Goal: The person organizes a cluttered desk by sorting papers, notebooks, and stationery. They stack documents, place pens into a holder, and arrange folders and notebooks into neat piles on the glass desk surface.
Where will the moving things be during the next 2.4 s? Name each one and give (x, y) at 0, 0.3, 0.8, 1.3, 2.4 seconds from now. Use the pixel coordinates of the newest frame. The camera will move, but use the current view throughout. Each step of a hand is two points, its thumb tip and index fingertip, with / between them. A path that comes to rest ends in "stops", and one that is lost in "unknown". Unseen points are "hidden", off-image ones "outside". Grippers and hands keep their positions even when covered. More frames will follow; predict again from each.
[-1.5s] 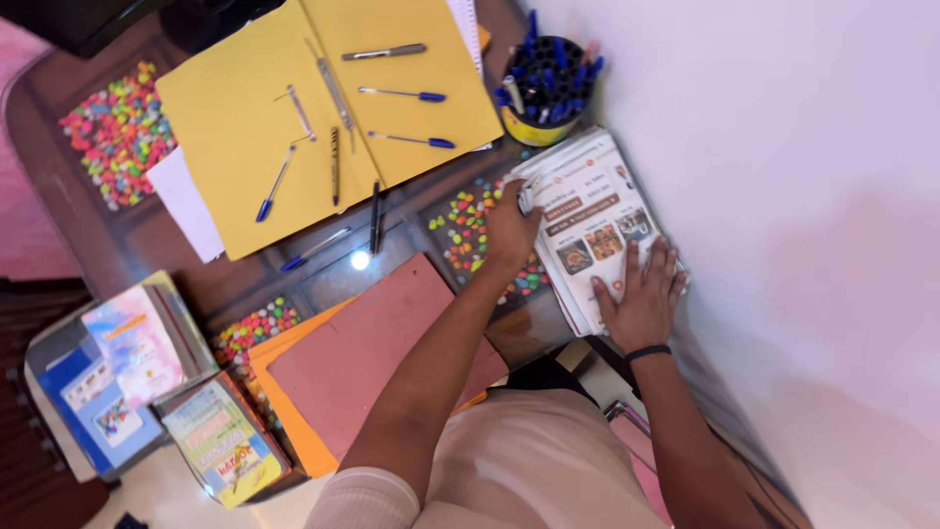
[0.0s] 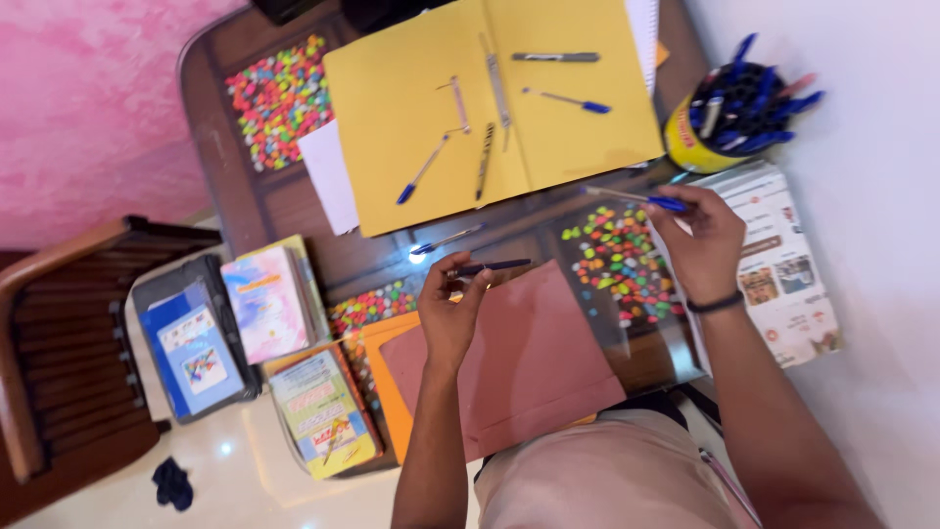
black pen: (489, 266) (593, 176) (764, 55) (762, 51) hidden
clear ballpoint pen with blue cap: (639, 198) (839, 161) (863, 43) (826, 44) hidden
left hand: (487, 276)/(467, 257) (610, 189)/(590, 165) (773, 64)/(775, 37) (766, 62)/(765, 43) (460, 249)/(454, 237)
right hand: (651, 210)/(666, 191) (827, 170)/(876, 142) (862, 45)/(891, 5) (827, 44)/(845, 13) (586, 114)/(590, 90)

